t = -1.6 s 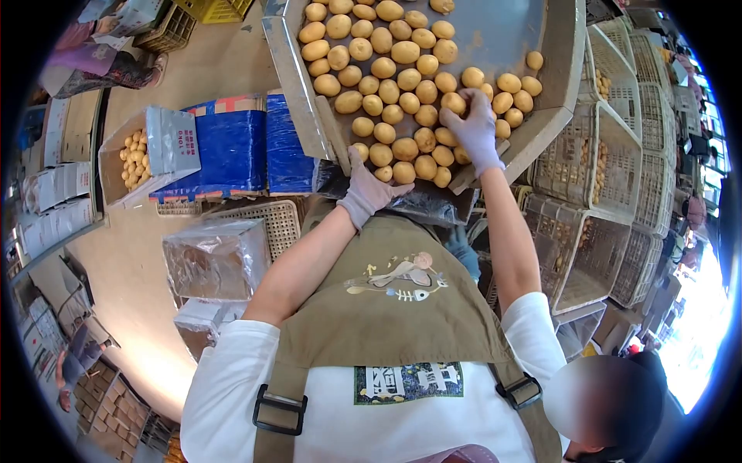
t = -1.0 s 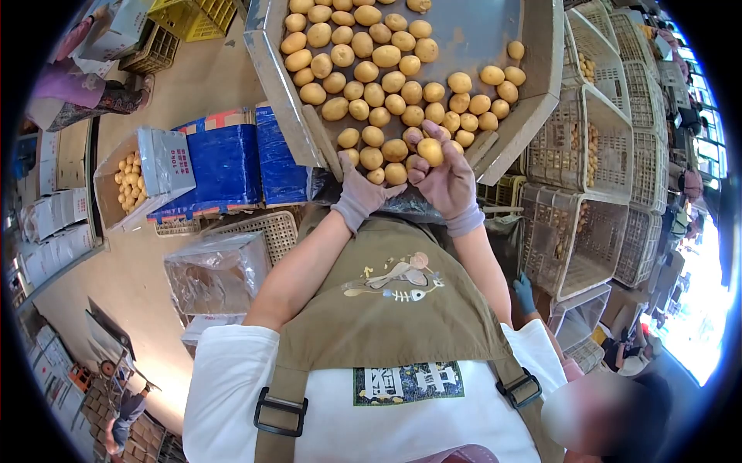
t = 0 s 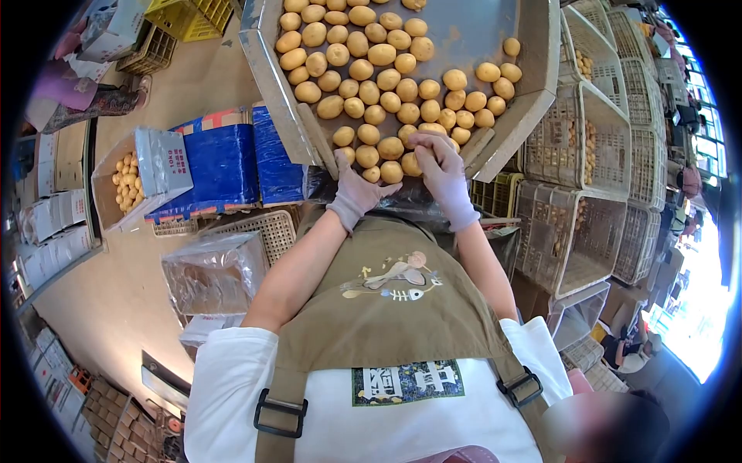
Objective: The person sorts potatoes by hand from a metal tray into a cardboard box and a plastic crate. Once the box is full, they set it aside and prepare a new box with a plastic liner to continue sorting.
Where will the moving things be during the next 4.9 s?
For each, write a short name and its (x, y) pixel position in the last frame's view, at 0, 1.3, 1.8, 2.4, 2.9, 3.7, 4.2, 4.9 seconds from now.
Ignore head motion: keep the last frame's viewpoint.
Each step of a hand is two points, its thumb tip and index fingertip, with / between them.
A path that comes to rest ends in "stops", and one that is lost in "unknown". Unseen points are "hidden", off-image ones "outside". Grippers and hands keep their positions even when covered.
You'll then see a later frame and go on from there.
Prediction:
oblong yellow potato: hidden hidden hidden hidden hidden outside (509, 236) hidden
oval tan potato: hidden hidden hidden hidden hidden hidden (362, 50) (376, 64)
left hand: (336, 146)/(377, 146) (337, 151)/(379, 152) (355, 152)/(372, 149) (344, 147)/(369, 152) (336, 144)/(376, 143) stops
right hand: (418, 151)/(412, 141) (378, 159)/(374, 135) (402, 151)/(398, 124) (386, 128)/(381, 103) (395, 89)/(383, 72) (370, 32)/(358, 18) (500, 231)/(515, 216) (370, 73)/(374, 52)

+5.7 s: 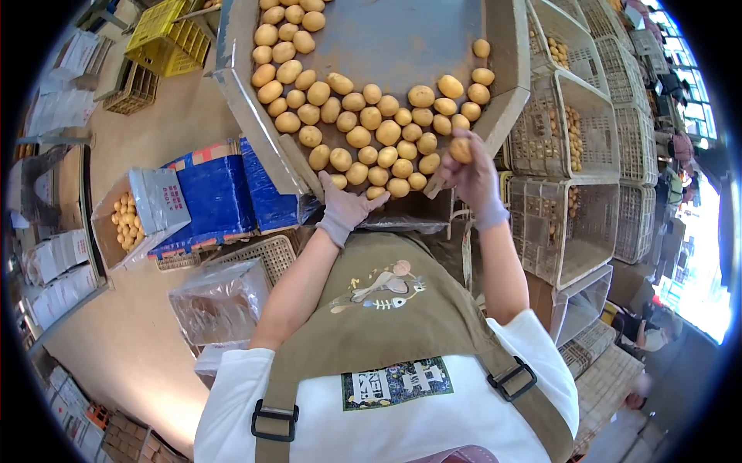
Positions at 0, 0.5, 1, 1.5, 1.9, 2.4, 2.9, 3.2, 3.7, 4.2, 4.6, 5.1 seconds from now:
small yellow potato: (402, 117) (468, 68) (526, 32) hidden hidden hidden hidden hidden hidden hidden hidden hidden
blemished tan potato: hidden hidden hidden (462, 85) (446, 81) (478, 245) hidden hidden hidden hidden hidden hidden
yellow potato: hidden hidden hidden hidden hidden (456, 122) (433, 129) hidden hidden hidden hidden hidden
oval yellow potato: hidden hidden hidden hidden hidden hidden hidden hidden hidden (450, 106) (446, 107) (549, 182)
left hand: (321, 167)/(361, 161) (319, 168)/(361, 161) (319, 167)/(359, 163) (324, 169)/(364, 164) (343, 164)/(373, 154) (405, 198)/(379, 155) (341, 168)/(368, 156) (356, 175)/(371, 153) (337, 168)/(370, 161) (330, 168)/(371, 162) (329, 169)/(369, 162) (397, 197)/(378, 158)
right hand: (475, 142)/(457, 136) (380, 114)/(373, 100) (500, 68)/(496, 46) (414, 174)/(410, 149) (437, 87)/(442, 73) (487, 225)/(494, 208) (427, 136)/(428, 116) (488, 232)/(492, 214) (396, 170)/(394, 154) (415, 155)/(411, 131) (440, 118)/(457, 102) (534, 179)/(550, 173)

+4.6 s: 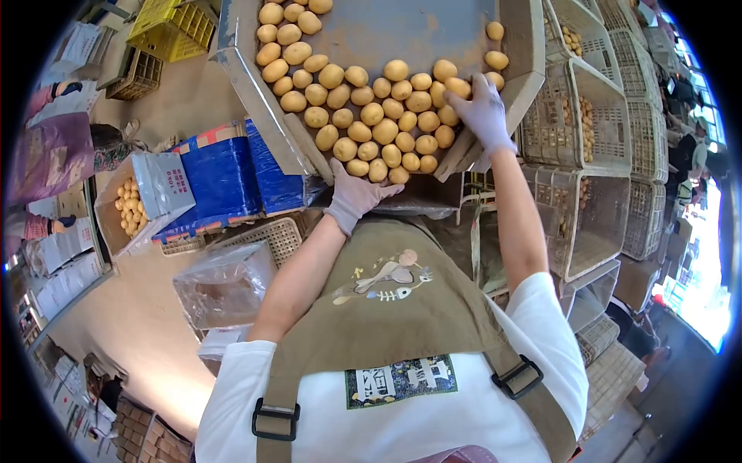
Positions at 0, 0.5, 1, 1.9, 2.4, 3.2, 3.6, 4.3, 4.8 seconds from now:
oval yellow potato: (459, 88) (564, 170) (603, 190) hidden hidden hidden hidden hidden hidden
stubby brownish potato: hidden hidden hidden hidden (385, 28) (384, 46) (480, 118) hidden hidden
lumpy tan potato: hidden hidden hidden hidden hidden hidden hidden (475, 46) (447, 45)
small tan potato: hidden hidden hidden hidden hidden hidden (472, 77) (473, 71) (492, 97)
left hand: (336, 149)/(378, 143) (407, 179)/(388, 139) (406, 186)/(389, 142) (336, 148)/(380, 140) (337, 148)/(378, 141) (338, 148)/(378, 139) (337, 146)/(379, 139) (345, 146)/(382, 139) unknown
right hand: (452, 99)/(470, 84) (549, 166)/(565, 162) (592, 185)/(605, 186) (404, 71)/(396, 51) (435, 65)/(421, 49) (385, 54)/(383, 39) (477, 125)/(477, 102) (472, 81)/(469, 64) (433, 54)/(448, 37)

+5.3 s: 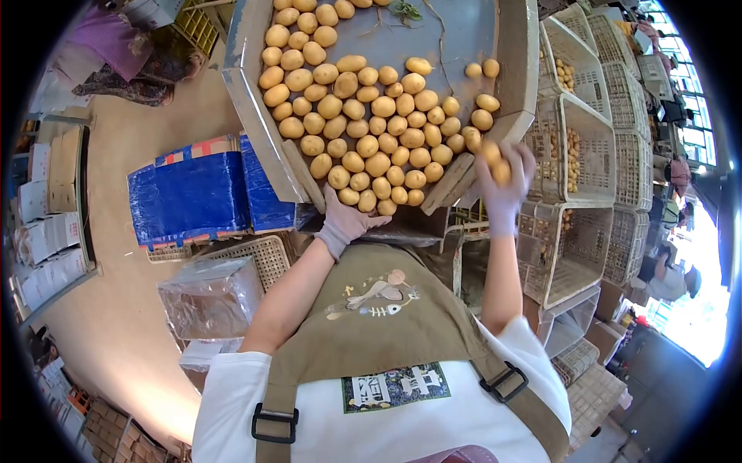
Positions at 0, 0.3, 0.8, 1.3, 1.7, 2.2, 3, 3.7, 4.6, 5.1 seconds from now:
lumpy tan potato: (492, 154) (473, 269) hidden hidden hidden hidden hidden hidden hidden hidden
rough round potato: hidden hidden hidden hidden hidden (457, 63) (463, 77) hidden hidden hidden
left hand: (337, 178)/(373, 171) (343, 177)/(376, 171) (351, 188)/(372, 171) (334, 175)/(376, 171) stops
right hand: (479, 160)/(497, 147) (495, 226)/(506, 216) (390, 93)/(389, 78) (464, 127)/(459, 121) (519, 119)/(520, 106) (425, 88)/(423, 74) (467, 101)/(456, 71) (483, 170)/(494, 151) (408, 215)/(407, 197) (404, 179)/(403, 164)

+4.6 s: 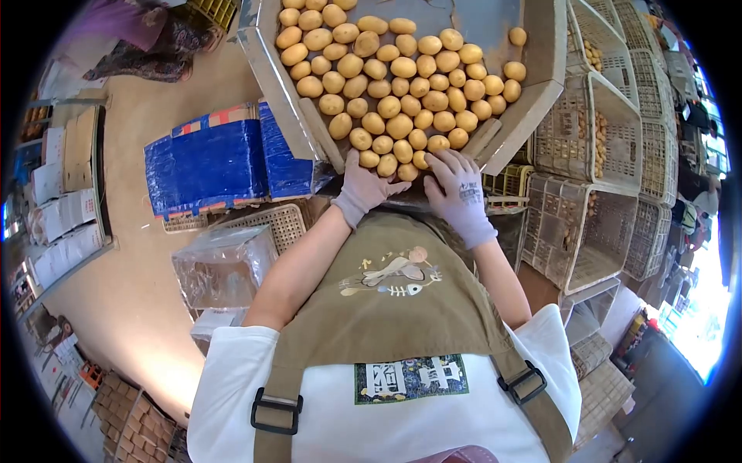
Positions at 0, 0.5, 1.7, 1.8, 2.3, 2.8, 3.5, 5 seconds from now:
yellow potato: hidden hidden (480, 87) (506, 107) hidden hidden hidden hidden
left hand: (354, 142)/(388, 137) (346, 140)/(379, 142) (343, 139)/(389, 137) (343, 140)/(389, 134) (347, 140)/(393, 138) (342, 144)/(385, 141) (350, 142)/(397, 143) (360, 149)/(377, 150)
right hand: (431, 178)/(430, 158) (427, 140)/(426, 126) (486, 87)/(487, 67) (496, 115)/(502, 93) (455, 164)/(458, 141) (431, 131)/(433, 114) (416, 128)/(414, 107) (402, 28)/outside

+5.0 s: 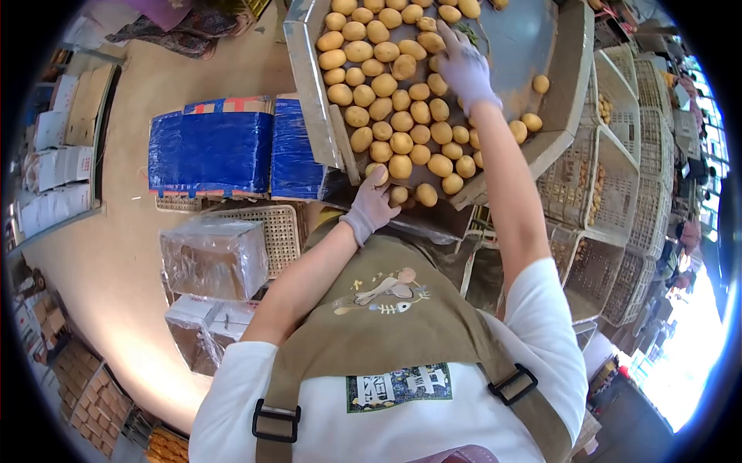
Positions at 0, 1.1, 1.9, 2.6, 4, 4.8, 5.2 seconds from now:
scarred yellow potato: hidden (511, 113) (511, 113) (510, 236) hidden hidden hidden
left hand: (377, 164)/(391, 168) (369, 158)/(394, 163) (369, 158)/(394, 164) (363, 158)/(395, 164) (382, 154)/(411, 160) (390, 173)/(394, 174) (357, 156)/(394, 161)
right hand: (442, 57)/(443, 29) (443, 122)/(442, 100) (514, 187)/(518, 170) (499, 244)/(514, 238) (488, 235)/(504, 222) (391, 160)/(379, 139) (387, 159)/(383, 136)

